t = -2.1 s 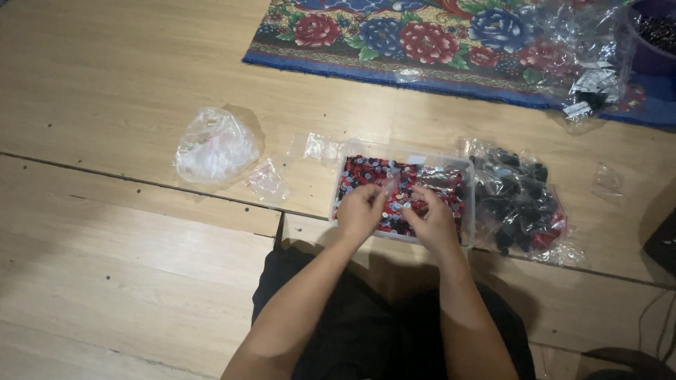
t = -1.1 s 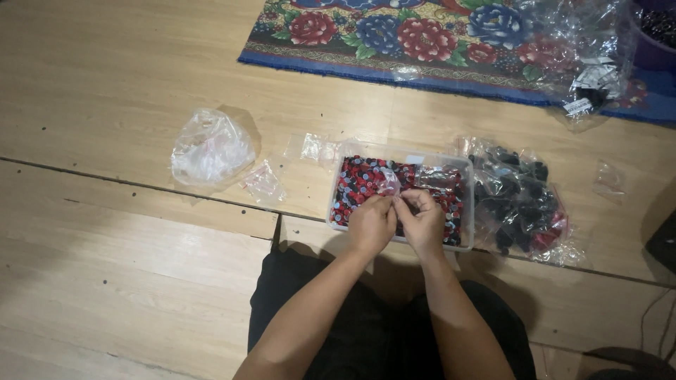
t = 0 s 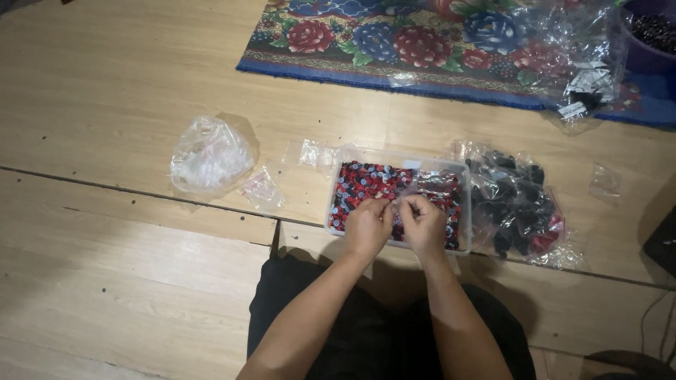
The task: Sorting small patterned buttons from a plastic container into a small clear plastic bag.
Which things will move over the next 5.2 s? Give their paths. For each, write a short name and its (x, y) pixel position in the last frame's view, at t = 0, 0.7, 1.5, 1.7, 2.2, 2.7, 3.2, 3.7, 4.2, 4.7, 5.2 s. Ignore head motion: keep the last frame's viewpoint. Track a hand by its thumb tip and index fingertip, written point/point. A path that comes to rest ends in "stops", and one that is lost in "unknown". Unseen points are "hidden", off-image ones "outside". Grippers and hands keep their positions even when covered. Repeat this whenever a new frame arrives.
small clear plastic bag: (399, 202) (398, 204) (389, 210) (388, 204) (392, 206) (382, 201) (373, 207) (372, 204) (371, 200) (377, 207) (381, 206)
left hand: (389, 210)/(389, 206) (401, 218)/(397, 193) (391, 222)/(393, 188) (388, 214)/(388, 185) (386, 213)/(399, 183) (365, 206)/(377, 188) (376, 220)/(372, 182) (372, 208)/(368, 179) (371, 205)/(369, 178) (374, 217)/(378, 180) (376, 217)/(380, 197)
right hand: (404, 204)/(399, 204) (410, 208)/(407, 203) (400, 209)/(397, 202) (399, 206)/(397, 202) (388, 220)/(389, 216) (396, 211)/(391, 208) (380, 216)/(375, 214) (394, 237)/(391, 225) (429, 198)/(417, 192) (375, 211)/(375, 204) (389, 206)/(389, 201)

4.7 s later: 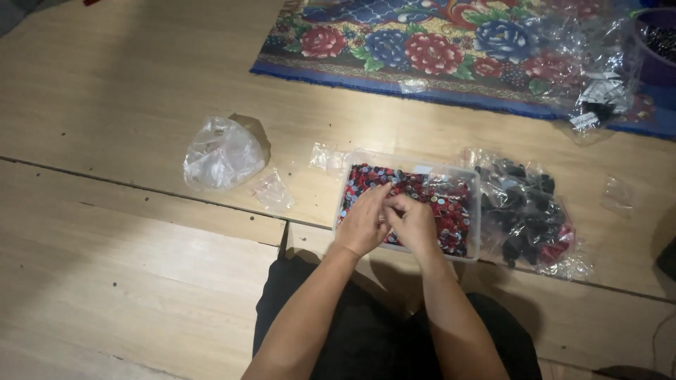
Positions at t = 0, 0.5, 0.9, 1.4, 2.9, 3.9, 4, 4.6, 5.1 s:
left hand: (383, 219)/(388, 183) (385, 219)/(389, 199) (382, 216)/(386, 189) (390, 219)/(381, 183) (389, 211)/(382, 190) stops
right hand: (385, 213)/(384, 206) (399, 208)/(398, 204) (384, 214)/(382, 216) (398, 206)/(400, 207) (417, 224)/(418, 218) (414, 208)/(411, 203) (413, 209)/(409, 204) (415, 208)/(412, 200) (422, 199)/(419, 191)

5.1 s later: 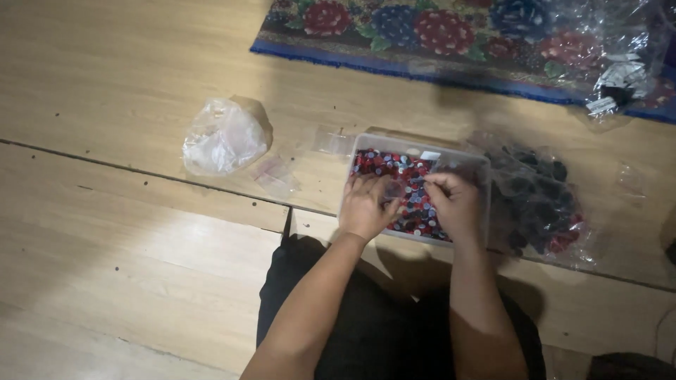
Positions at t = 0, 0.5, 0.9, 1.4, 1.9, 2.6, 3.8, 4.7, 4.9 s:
right hand: (428, 188)/(426, 180) (423, 187)/(416, 182) (431, 205)/(426, 199) (425, 207)/(419, 206) (424, 184)/(420, 181) (429, 207)/(423, 203) (428, 202)/(420, 197) (413, 188)/(405, 185) (412, 201)/(408, 194)

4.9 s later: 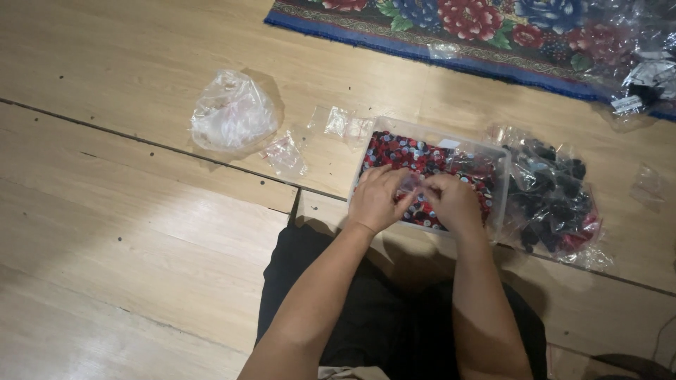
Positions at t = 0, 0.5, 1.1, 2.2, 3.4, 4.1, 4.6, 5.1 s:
small clear plastic bag: (410, 185) (411, 186) (409, 183) (410, 186) (414, 201) (389, 153) (387, 149) (422, 179)
clear plastic container of buttons: (430, 178) (430, 178) (430, 178) (430, 178) (437, 219) (436, 194) (421, 171) (418, 173)
left hand: (414, 196)/(408, 170) (410, 197)/(407, 169) (407, 194)/(406, 166) (405, 194)/(400, 168) (404, 215)/(404, 200) (392, 155)/(386, 145) (386, 158)/(378, 141) (413, 192)/(423, 167)
right hand: (426, 194)/(422, 187) (426, 202)/(424, 198) (427, 191)/(428, 185) (422, 199)/(420, 193) (422, 187)/(425, 184) (442, 169)/(443, 170) (425, 190)/(429, 188) (423, 184)/(423, 179)

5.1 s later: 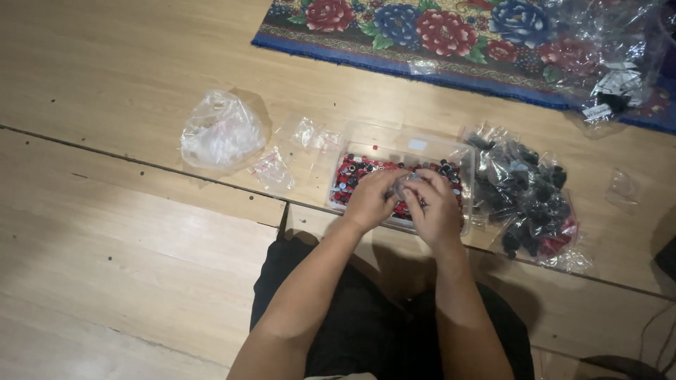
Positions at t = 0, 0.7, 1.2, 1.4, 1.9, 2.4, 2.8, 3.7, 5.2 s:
small clear plastic bag: (405, 185) (389, 185) (391, 190) (393, 190) (398, 189) (392, 178) (397, 180) (400, 182) (390, 178)
left hand: (398, 198)/(406, 174) (396, 192)/(395, 172) (394, 200)/(396, 181) (397, 208)/(399, 178) (400, 209)/(403, 172) (394, 187)/(389, 170) (398, 192)/(393, 172) (399, 194)/(395, 173) (394, 186)/(387, 170)
right hand: (406, 189)/(405, 184) (417, 203)/(412, 199) (392, 199)/(388, 193) (401, 197)/(395, 184) (412, 191)/(404, 183) (407, 203)/(407, 197) (422, 193)/(419, 190) (418, 180)/(412, 175) (425, 174)/(424, 173)

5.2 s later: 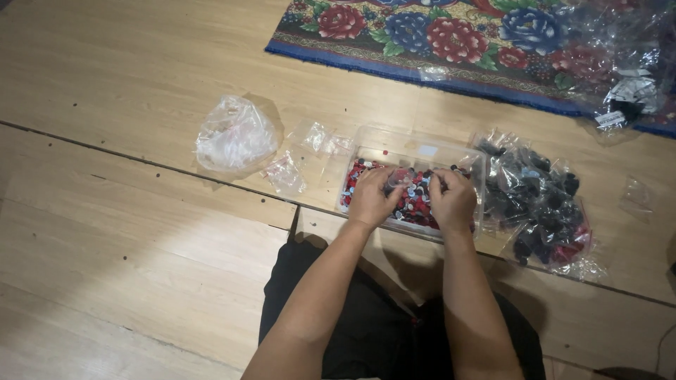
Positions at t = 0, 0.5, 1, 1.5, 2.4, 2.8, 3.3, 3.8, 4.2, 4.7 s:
small clear plastic bag: (399, 180) (406, 180) (408, 184) stops
right hand: (435, 178)/(434, 176) (432, 191)/(430, 189) (430, 191)/(429, 189) (430, 191)/(428, 189) (430, 191)/(428, 188) (420, 188)/(416, 186) (433, 225)/(429, 211) (426, 211)/(425, 204) (411, 218)/(408, 202) (438, 203)/(442, 190)

